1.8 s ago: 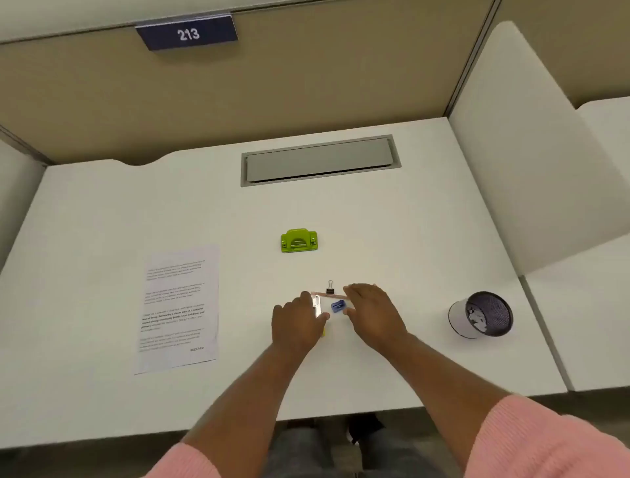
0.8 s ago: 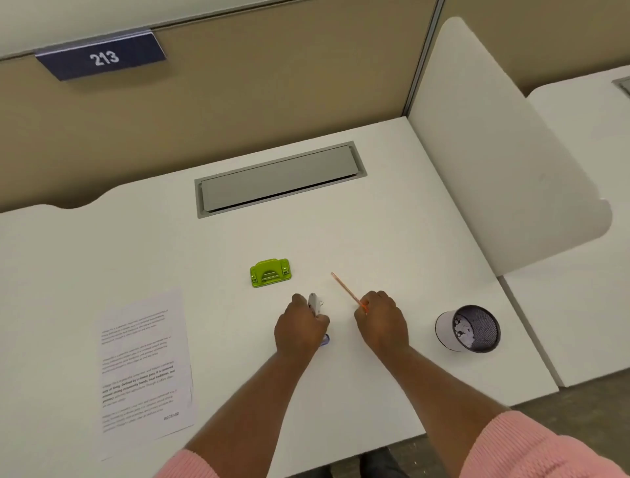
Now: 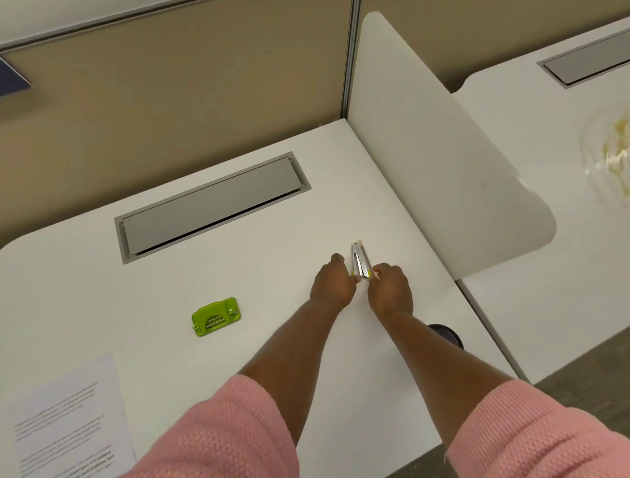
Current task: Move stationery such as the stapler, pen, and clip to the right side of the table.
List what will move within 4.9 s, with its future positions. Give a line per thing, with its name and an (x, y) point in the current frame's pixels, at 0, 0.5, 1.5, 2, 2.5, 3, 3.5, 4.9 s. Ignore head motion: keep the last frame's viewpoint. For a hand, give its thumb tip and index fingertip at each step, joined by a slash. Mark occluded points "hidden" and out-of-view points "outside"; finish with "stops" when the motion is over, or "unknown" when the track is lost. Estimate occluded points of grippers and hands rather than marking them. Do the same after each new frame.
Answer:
black binder clip: hidden hidden (249, 397) (286, 344) (318, 300) (349, 255) stops
blue pencil sharpener: (284, 384) (284, 384) (281, 388) (295, 357) (343, 305) (379, 266) (384, 261) (384, 261)
left hand: (357, 278)/(339, 266) (321, 333)/(294, 293) (241, 411)/(241, 394) (231, 392)/(232, 399) (301, 298)/(298, 308) (347, 264)/(342, 267) (335, 302)/(307, 274) (249, 387)/(218, 354)
right hand: (380, 280)/(376, 271) (340, 319)/(351, 287) (288, 395)/(277, 387) (300, 363)/(293, 353) (348, 310)/(343, 299) (377, 276)/(378, 266) (339, 304)/(359, 277) (288, 375)/(282, 367)

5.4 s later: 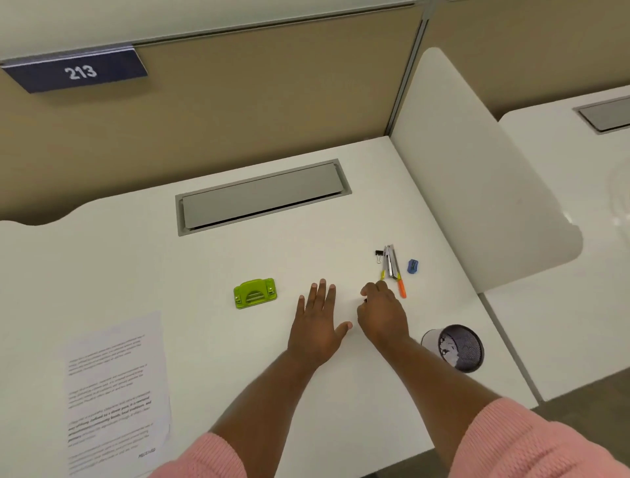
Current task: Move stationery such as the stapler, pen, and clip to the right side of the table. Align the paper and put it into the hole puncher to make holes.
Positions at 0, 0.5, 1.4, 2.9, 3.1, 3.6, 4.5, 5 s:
black binder clip: (365, 300) (379, 287) (404, 265) stops
printed paper sheets: (116, 399) (116, 399) (116, 399) (125, 397) (125, 394) (144, 396) (163, 398) (200, 393)
left hand: (348, 319)/(330, 284) (378, 319)/(366, 285) (326, 345)/(299, 312) (96, 441)/(54, 427) (92, 431)/(52, 424) (88, 418)/(81, 422) (129, 416)/(117, 427) (163, 402)/(158, 400)
right hand: (370, 308)/(365, 297) (411, 278)/(404, 269) (333, 338)/(345, 301) (139, 456)/(146, 404) (143, 457)/(146, 403) (155, 462)/(162, 403) (177, 466)/(184, 405) (210, 450)/(222, 398)

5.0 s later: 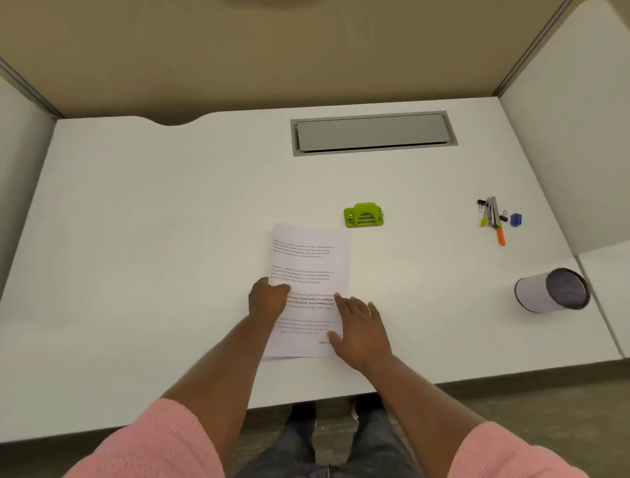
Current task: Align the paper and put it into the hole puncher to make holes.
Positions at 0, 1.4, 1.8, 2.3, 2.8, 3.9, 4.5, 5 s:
printed paper sheets: (308, 292) (389, 298) (394, 288) (389, 282) (386, 276) (385, 250) stops
left hand: (287, 288)/(278, 287) (365, 278)/(362, 272) (360, 263)/(359, 255) (318, 261)/(322, 256) (317, 256)/(323, 252) (316, 235)/(319, 231) stops
right hand: (330, 331)/(339, 293) (418, 266)/(416, 249) (426, 265)/(426, 248) (428, 260)/(429, 246) (425, 251)/(430, 236) (420, 224)/(420, 218) stops

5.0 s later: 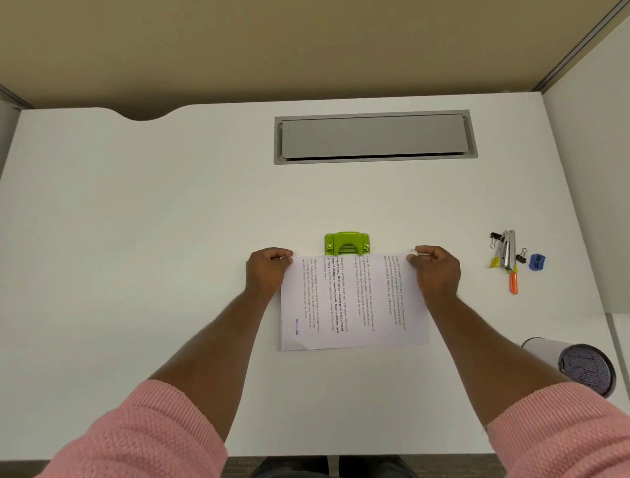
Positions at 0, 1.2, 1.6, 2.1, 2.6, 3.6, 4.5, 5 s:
printed paper sheets: (354, 300) (354, 292) stops
green hole puncher: (346, 243) (346, 243) (346, 243) (346, 243) (333, 244) (334, 246) (349, 246) (349, 246)
left hand: (288, 261)/(290, 255) (327, 256)/(326, 228) (323, 252)/(329, 229) (314, 248)/(314, 225) (326, 272)/(312, 242) (330, 270)/(314, 239) (328, 261)/(310, 236) (330, 255)/(320, 244)
right hand: (410, 257)/(415, 251) (412, 251)/(417, 246) (411, 247)/(417, 242) (397, 234)/(403, 224) (335, 212)/(345, 193) (327, 200)/(338, 182) (381, 217)/(385, 200) (365, 261)/(373, 243)

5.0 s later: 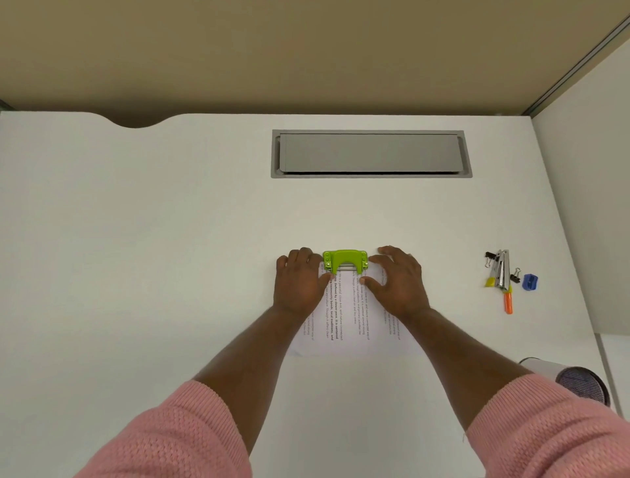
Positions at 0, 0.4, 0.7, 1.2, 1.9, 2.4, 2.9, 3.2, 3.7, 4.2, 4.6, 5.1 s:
printed paper sheets: (350, 307) (351, 311) (352, 314) (352, 315) (350, 315) (350, 315) (350, 315) (350, 314) (344, 320) (343, 327) (349, 334) (349, 349)
green hole puncher: (345, 260) (345, 260) (345, 260) (345, 260) (345, 266) (345, 267) (347, 267) (347, 267) (348, 268) (349, 269) (349, 272) (338, 274)
left hand: (328, 274)/(318, 261) (327, 276)/(317, 265) (329, 280)/(317, 266) (331, 281)/(317, 266) (338, 279)/(326, 255) (338, 279)/(327, 255) (335, 271)/(334, 250) (336, 270)/(334, 247) (335, 269)/(333, 250) (335, 268)/(333, 250) (337, 271)/(331, 248) (338, 304)/(336, 295)
right hand: (363, 280)/(371, 261) (364, 285)/(371, 267) (366, 281)/(372, 269) (368, 277)/(370, 271) (374, 276)/(368, 269) (381, 273)/(370, 274) (378, 271)/(370, 271) (379, 271)/(370, 272) (382, 279)/(371, 281) (382, 285)/(372, 288) (382, 289)/(372, 291) (374, 298)/(368, 301)

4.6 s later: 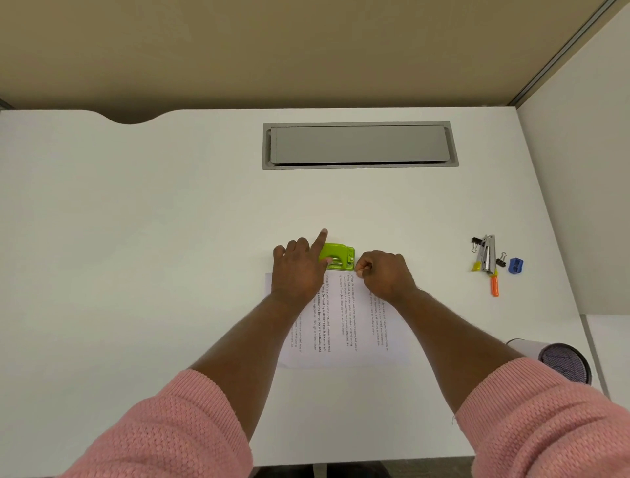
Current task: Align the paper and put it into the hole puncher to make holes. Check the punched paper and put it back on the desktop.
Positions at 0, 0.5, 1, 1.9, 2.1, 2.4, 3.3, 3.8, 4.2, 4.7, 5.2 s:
printed paper sheets: (338, 317) (338, 332) (336, 332) (335, 323) (338, 312) (346, 302) (359, 310) (366, 328) (340, 308) (292, 303) (245, 271)
left hand: (326, 256)/(319, 234) (327, 288)/(326, 280) (318, 294)/(317, 295) (289, 306)/(293, 307) (287, 305)/(290, 300) (294, 288)/(298, 281) (303, 318)/(306, 307) (305, 340)/(307, 328) (280, 328)/(285, 322) (241, 312)/(247, 303) (186, 278)/(188, 271)
right hand: (370, 273)/(360, 275) (362, 282)/(356, 285) (398, 290)/(419, 272) (366, 327)/(372, 314) (371, 314)/(377, 300) (385, 303)/(390, 284) (406, 312)/(405, 299) (407, 330)/(417, 323) (383, 318)/(384, 301) (338, 304)/(336, 289) (296, 270)/(292, 261)

